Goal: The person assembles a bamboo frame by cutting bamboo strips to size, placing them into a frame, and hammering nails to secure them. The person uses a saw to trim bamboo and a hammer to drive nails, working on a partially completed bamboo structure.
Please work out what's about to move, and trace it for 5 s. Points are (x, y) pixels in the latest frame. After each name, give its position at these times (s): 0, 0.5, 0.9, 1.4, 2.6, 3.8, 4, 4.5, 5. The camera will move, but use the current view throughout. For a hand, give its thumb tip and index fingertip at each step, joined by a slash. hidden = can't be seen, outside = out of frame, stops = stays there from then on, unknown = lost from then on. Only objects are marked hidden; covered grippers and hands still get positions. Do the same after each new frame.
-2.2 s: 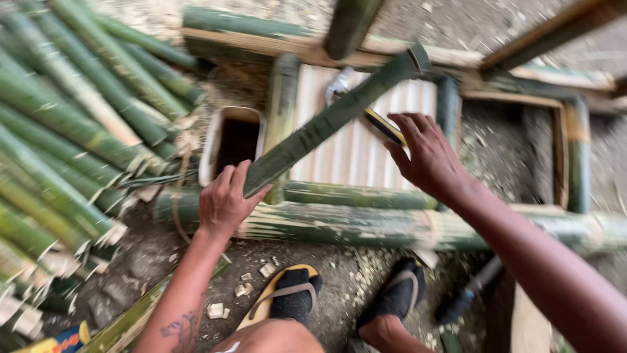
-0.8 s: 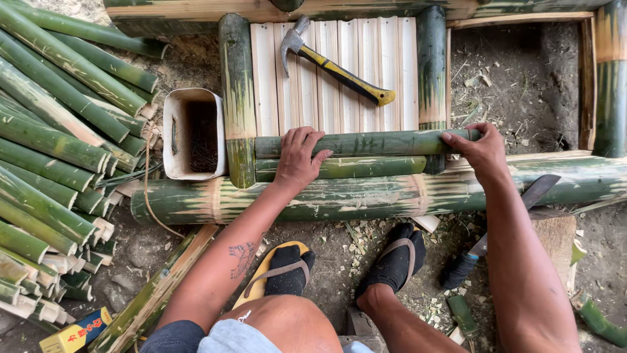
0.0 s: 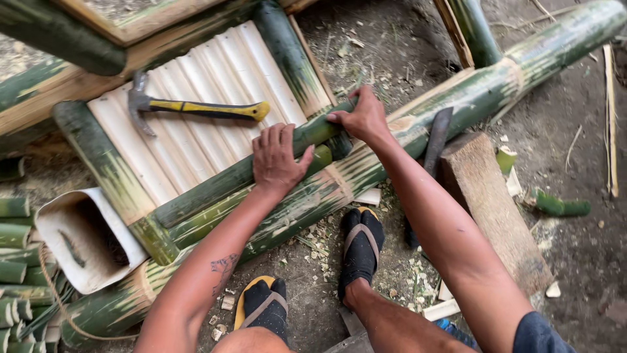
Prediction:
dark green bamboo strip: (253, 167) (249, 164) (278, 164) (386, 155) (372, 208) (408, 213) (425, 216) (459, 217) (475, 217)
machete with dark wrapped handle: (431, 162) (431, 162) (418, 178) (436, 174) (445, 147) (460, 171) (489, 184) (499, 198) (516, 200)
wooden chopping block: (495, 211) (495, 211) (495, 211) (495, 211) (494, 220) (477, 218) stops
left hand: (312, 149)/(291, 126) (313, 143)/(286, 126) (334, 158)/(301, 149) (421, 142)/(389, 150) (408, 174)/(386, 193) (399, 225)/(391, 218) (404, 229)/(410, 214) (418, 231)/(426, 213) (429, 232)/(433, 222)
right hand: (329, 116)/(356, 97) (325, 114)/(352, 97) (421, 139)/(421, 140) (429, 221)/(432, 223) (445, 206)/(464, 210) (450, 229)/(457, 228) (467, 236)/(477, 236) (471, 244)/(477, 243) (489, 250)/(500, 249)

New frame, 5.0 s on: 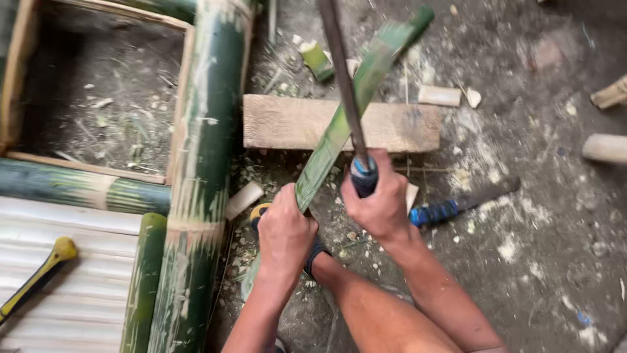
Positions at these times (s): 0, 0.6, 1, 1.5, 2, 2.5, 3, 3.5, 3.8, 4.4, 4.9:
dark green bamboo strip: (326, 155) (347, 145) (305, 175) (300, 182) (264, 217) (76, 350) outside outside outside outside outside
yellow and black claw hammer: (31, 284) (31, 284) (31, 284) (31, 284) (31, 284) (31, 284) (31, 284) (31, 284) (31, 284) outside outside
machete with dark wrapped handle: (346, 98) (375, 94) (316, 99) (311, 107) (283, 126) (153, 200) (167, 206) stops
left hand: (301, 213)/(294, 201) (303, 208)/(300, 194) (295, 207)/(290, 197) (294, 208)/(295, 197) (276, 200)/(272, 201) (78, 316)/(96, 321) outside outside outside outside outside
right hand: (351, 182)/(360, 169) (359, 180)/(369, 170) (334, 176)/(342, 166) (327, 181)/(334, 171) (305, 192)/(311, 172) (154, 270)/(129, 252) (143, 300)/(113, 304) (138, 312)/(109, 318) (114, 282)/(95, 280) outside outside

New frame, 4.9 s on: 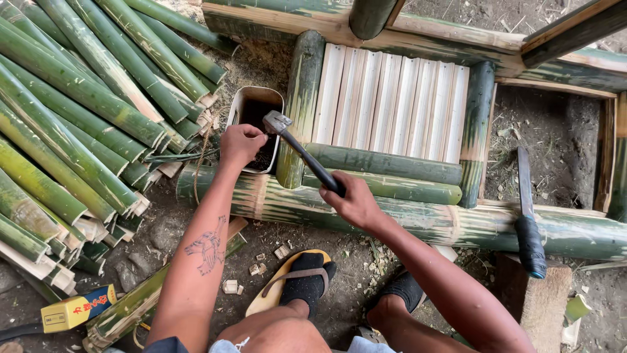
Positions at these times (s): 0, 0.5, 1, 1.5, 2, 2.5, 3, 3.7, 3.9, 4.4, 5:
yellow and black claw hammer: (309, 160) (394, 184) (493, 224) (488, 222) (491, 216) (499, 213) (496, 217) (501, 205) (494, 204) (488, 196) (493, 211)
left hand: (266, 134)/(262, 136) (292, 118)/(289, 118) (432, 151)/(436, 155) (459, 153)/(457, 152) (458, 171)/(458, 166) (459, 171)/(459, 167) (459, 176)/(469, 157) (448, 180)/(451, 160) (447, 180)/(450, 159) (447, 179)/(446, 161) (448, 177)/(451, 159)
right hand: (325, 189)/(331, 191) (391, 222)/(392, 220) (470, 246)/(466, 242) (469, 245)/(473, 238) (473, 240)/(473, 240) (478, 237)/(478, 239) (477, 238)/(476, 244) (481, 229)/(475, 240) (483, 226)/(472, 240) (474, 228)/(482, 236) (477, 230)/(483, 234)

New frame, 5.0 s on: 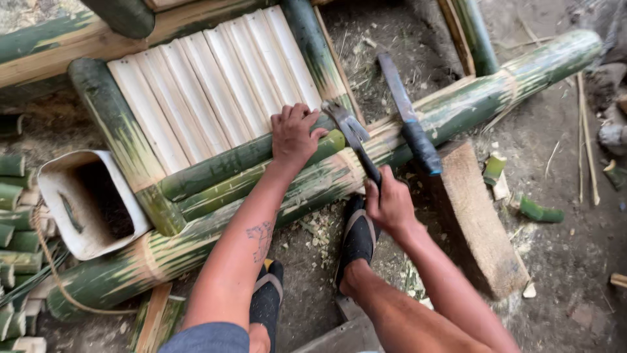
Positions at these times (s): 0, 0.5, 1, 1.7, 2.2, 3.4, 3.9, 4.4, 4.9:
yellow and black claw hammer: (361, 154) (366, 152) (300, 163) (206, 218) (217, 203) (228, 202) stops
left hand: (323, 134)/(315, 116) (324, 134)/(317, 115) (128, 177)/(134, 172) (121, 206)/(120, 208) (99, 209)/(105, 213) (156, 194)/(150, 182) (172, 186)/(170, 189) (213, 200)/(191, 182) (234, 211)/(202, 181)
right hand: (363, 175)/(372, 174) (364, 173)/(372, 175) (318, 193)/(340, 194) (212, 253)/(229, 257) (218, 235)/(235, 230) (228, 234)/(245, 231) (229, 235)/(245, 238) (232, 242)/(246, 242) (220, 239)/(233, 236)

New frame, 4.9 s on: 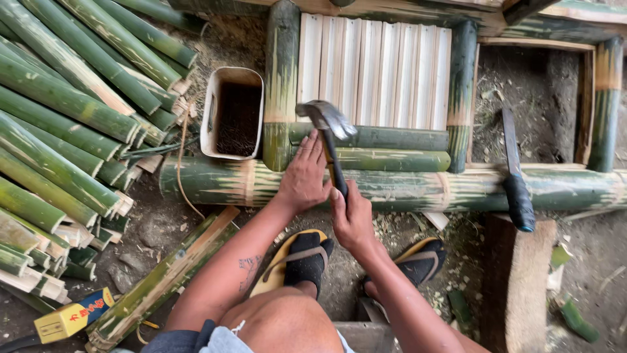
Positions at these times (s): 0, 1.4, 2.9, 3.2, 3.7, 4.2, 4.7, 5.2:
green bamboo strip: hidden hidden (79, 31) (119, 25) (357, 77) (399, 126) (382, 125) (398, 127)
yellow and black claw hammer: (333, 162) (323, 159) (351, 67) stops
left hand: (331, 173)/(321, 136) (323, 167)/(316, 140) (164, 83)/(136, 91) (150, 79)/(150, 71) (315, 184)/(318, 165) (330, 112)/(339, 101) (356, 134)/(358, 116) (365, 116)/(370, 109)
right hand: (331, 185)/(335, 190) (329, 184)/(339, 187) (220, 166)/(218, 159) (236, 164)/(232, 157) (419, 107)/(418, 89) (467, 126)/(487, 127) (455, 131)/(469, 133) (456, 131)/(473, 131)

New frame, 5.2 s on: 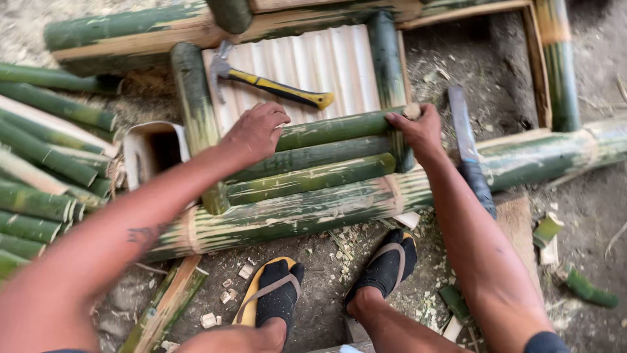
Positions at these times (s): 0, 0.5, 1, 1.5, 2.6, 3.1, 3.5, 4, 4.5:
green bamboo strip: (323, 131) (308, 131) (306, 129) (329, 139) (462, 256) (457, 256) (457, 260) (464, 256) (464, 256)
machete with dark wrapped handle: (468, 152) (468, 152) (468, 152) (454, 148) (515, 244) (519, 246) (520, 256) (526, 251) (525, 251)
left hand: (278, 134)/(283, 125) (374, 128)/(364, 107) (369, 129)/(357, 107) (392, 134)/(377, 112) (492, 263)/(470, 269) (459, 267)/(449, 253) (447, 260)/(450, 254) (453, 257)/(457, 251) (453, 260)/(462, 249)
right hand: (387, 116)/(411, 109) (384, 114)/(401, 114) (378, 114)/(396, 112) (433, 157)/(467, 147) (480, 279)/(491, 281) (486, 281)/(492, 283) (487, 285)/(496, 289) (483, 279)/(495, 282) (492, 279)/(501, 284)

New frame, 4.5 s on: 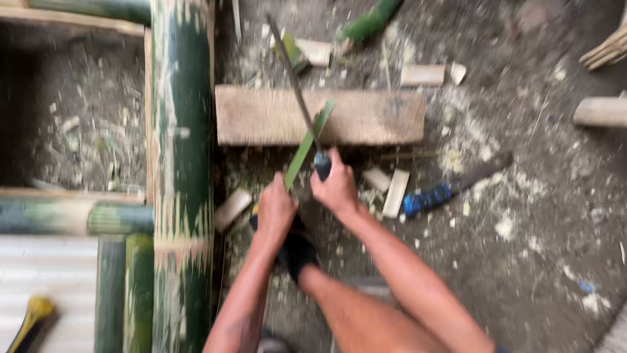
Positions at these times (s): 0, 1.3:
green bamboo strip: (293, 175) (228, 222)
machete with dark wrapped handle: (302, 100) (292, 146)
left hand: (293, 190)/(284, 176) (250, 220)/(226, 205)
right hand: (315, 168)/(324, 156) (301, 203)/(322, 186)

